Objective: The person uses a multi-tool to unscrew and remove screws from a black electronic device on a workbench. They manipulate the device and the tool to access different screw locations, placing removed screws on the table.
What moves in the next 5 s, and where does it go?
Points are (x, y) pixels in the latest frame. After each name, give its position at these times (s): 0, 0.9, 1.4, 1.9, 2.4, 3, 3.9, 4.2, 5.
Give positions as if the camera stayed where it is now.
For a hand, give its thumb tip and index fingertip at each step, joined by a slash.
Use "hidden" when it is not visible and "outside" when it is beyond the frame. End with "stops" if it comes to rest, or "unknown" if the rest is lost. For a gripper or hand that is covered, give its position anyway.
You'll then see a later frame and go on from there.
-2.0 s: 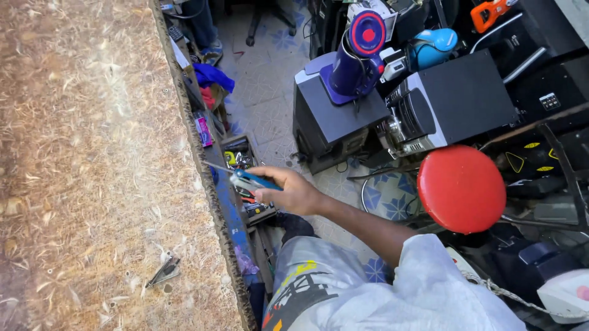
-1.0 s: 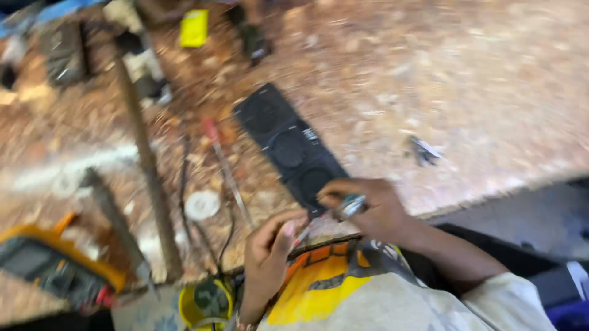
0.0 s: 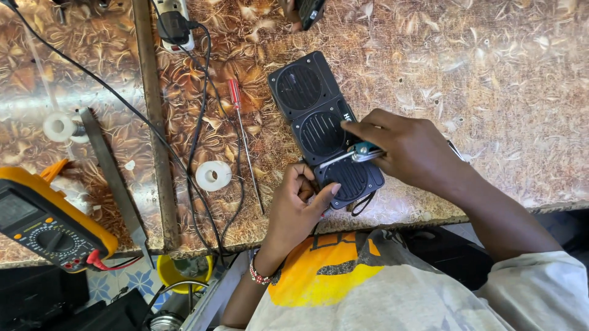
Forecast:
teal folding hex key multi-tool: (364, 152) (424, 136) (417, 141) (409, 142) (395, 141) (372, 130) (373, 128) (365, 148) (389, 130)
left hand: (335, 187)/(311, 181) (347, 143)/(351, 136) (347, 145)/(354, 138) (347, 146)/(353, 138) (345, 145)/(351, 137) (343, 147)/(348, 140) (351, 148)/(355, 142) (341, 146)/(338, 154) (350, 145)/(349, 150)
right hand: (361, 152)/(354, 137) (441, 159)/(424, 132) (426, 160)/(412, 137) (420, 160)/(407, 138) (409, 160)/(393, 133) (356, 140)/(391, 115) (377, 151)/(399, 118) (399, 159)/(355, 127) (379, 157)/(431, 126)

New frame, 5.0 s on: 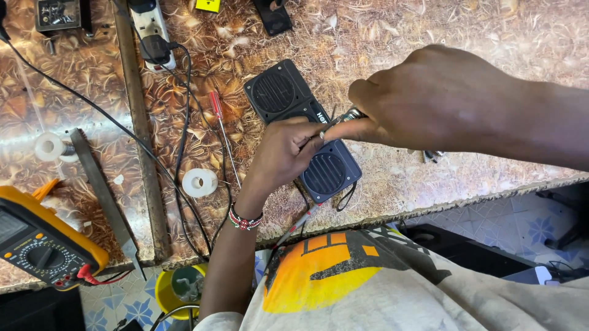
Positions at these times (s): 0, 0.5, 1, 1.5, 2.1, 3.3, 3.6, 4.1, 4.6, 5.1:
teal folding hex key multi-tool: (350, 117) (350, 108) (337, 118) (338, 127) (339, 129) (359, 114) (371, 115) (396, 172) (402, 190) (384, 192)
black portable speaker: (303, 131) (303, 131) (303, 131) (303, 131) (303, 131) (308, 113) (307, 135) stops
left hand: (323, 139)/(323, 143) (325, 138)/(332, 133) (327, 138)/(322, 145) (344, 146)/(339, 118) (349, 145)/(347, 121) (239, 149)/(252, 133) (280, 174)/(294, 167) (294, 170)/(297, 160) (293, 163)/(310, 160) (288, 164)/(307, 157)
right hand: (343, 142)/(386, 109) (352, 146)/(353, 90) (392, 127)/(330, 113) (334, 163)/(358, 115) (358, 149)/(369, 116) (316, 122)/(320, 134) (327, 133)/(330, 141) (349, 178)/(327, 172) (350, 194)/(333, 177) (328, 194)/(328, 170)

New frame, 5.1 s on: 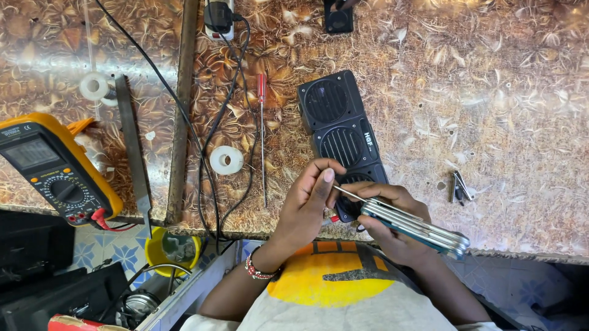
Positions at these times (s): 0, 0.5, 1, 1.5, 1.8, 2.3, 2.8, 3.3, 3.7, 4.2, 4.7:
teal folding hex key multi-tool: (415, 228) (412, 182) (396, 180) (428, 166) (363, 177) (339, 167) (324, 171) (330, 166) (406, 132) (414, 162) (389, 164)
left hand: (326, 173)/(345, 170) (333, 190)/(323, 157) (335, 186)/(327, 162) (322, 174)/(326, 170) (329, 175)/(339, 175) (317, 174)/(320, 160) (312, 175)/(322, 170) (316, 176)/(322, 158) (326, 180)/(329, 165) (331, 170)/(334, 162) (326, 173)/(331, 163)
right hand: (356, 213)/(362, 188) (366, 185)/(376, 165) (351, 181)/(359, 159) (384, 172)/(382, 169) (339, 185)/(341, 174) (335, 179)/(338, 161) (334, 185)/(336, 166) (331, 181)/(332, 165) (409, 154)/(384, 138) (387, 181)/(422, 145) (363, 178)/(391, 140)

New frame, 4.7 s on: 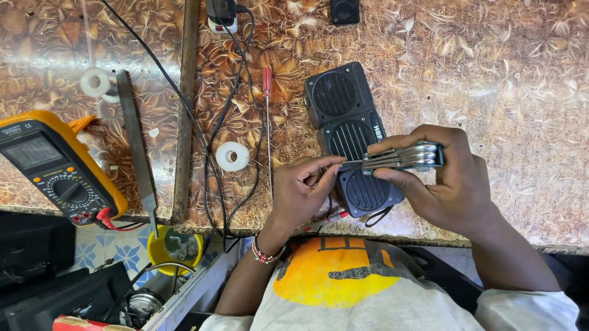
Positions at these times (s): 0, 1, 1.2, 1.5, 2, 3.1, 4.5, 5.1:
teal folding hex key multi-tool: (405, 159) (360, 154) (364, 164) (354, 167) (357, 166) (356, 185) (376, 168) (362, 177)
left hand: (336, 169)/(341, 160) (340, 177)/(340, 159) (341, 176)/(341, 166) (342, 174)/(341, 171) (338, 172)/(342, 167) (336, 175)/(338, 182) (340, 172)/(347, 159) (343, 175)/(350, 163)
right hand: (378, 174)/(407, 135) (343, 182)/(351, 138) (338, 187)/(378, 153) (449, 178)/(359, 172) (399, 185)/(351, 174) (371, 205)/(353, 179) (412, 202)/(361, 176) (399, 206)/(382, 171)

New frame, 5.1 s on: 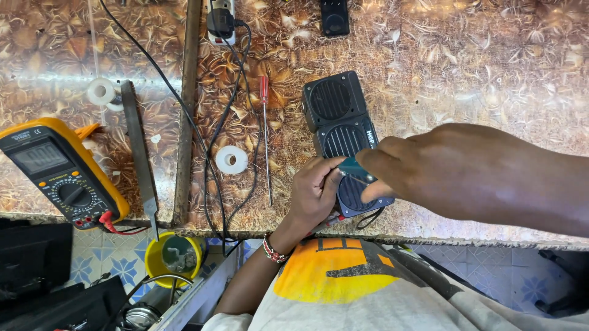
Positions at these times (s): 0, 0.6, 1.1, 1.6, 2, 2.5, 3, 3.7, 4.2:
teal folding hex key multi-tool: (357, 170) (355, 162) (357, 158) (365, 157) (412, 140) (327, 166) (322, 172) (343, 168) (348, 190)
left hand: (340, 171)/(347, 160) (340, 168)/(346, 151) (340, 163)/(347, 153) (302, 169)/(309, 145) (298, 157)/(309, 139) (316, 162)/(328, 141) (317, 169)/(333, 148) (314, 174)/(329, 165) (336, 190)/(339, 197)
right hand: (393, 196)/(376, 164) (343, 174)/(356, 154) (335, 187)/(339, 151) (334, 159)/(336, 154) (347, 159)/(351, 162) (333, 178)/(335, 163) (330, 183)/(328, 169) (341, 183)/(340, 170) (351, 200)/(350, 182)

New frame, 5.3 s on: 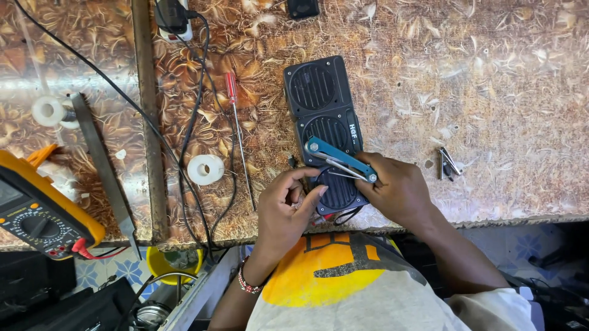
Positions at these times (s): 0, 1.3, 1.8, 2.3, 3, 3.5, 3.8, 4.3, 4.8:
teal folding hex key multi-tool: (341, 160) (463, 174) (426, 173) (405, 170) (388, 168) stops
left hand: (323, 189)/(315, 174) (356, 171)/(356, 163) (349, 175)/(358, 161) (347, 175)/(357, 162) (360, 172)/(356, 166) (355, 176)/(351, 173) (352, 174)/(355, 167) (353, 171)/(351, 170) (352, 170)/(355, 166)
right hand: (357, 175)/(357, 159) (430, 195)/(458, 156) (414, 185)/(435, 152) (397, 185)/(411, 159) (403, 189)/(382, 156) (413, 193)/(395, 158) (398, 191)/(407, 153) (397, 201)/(413, 164) (409, 193)/(424, 166)

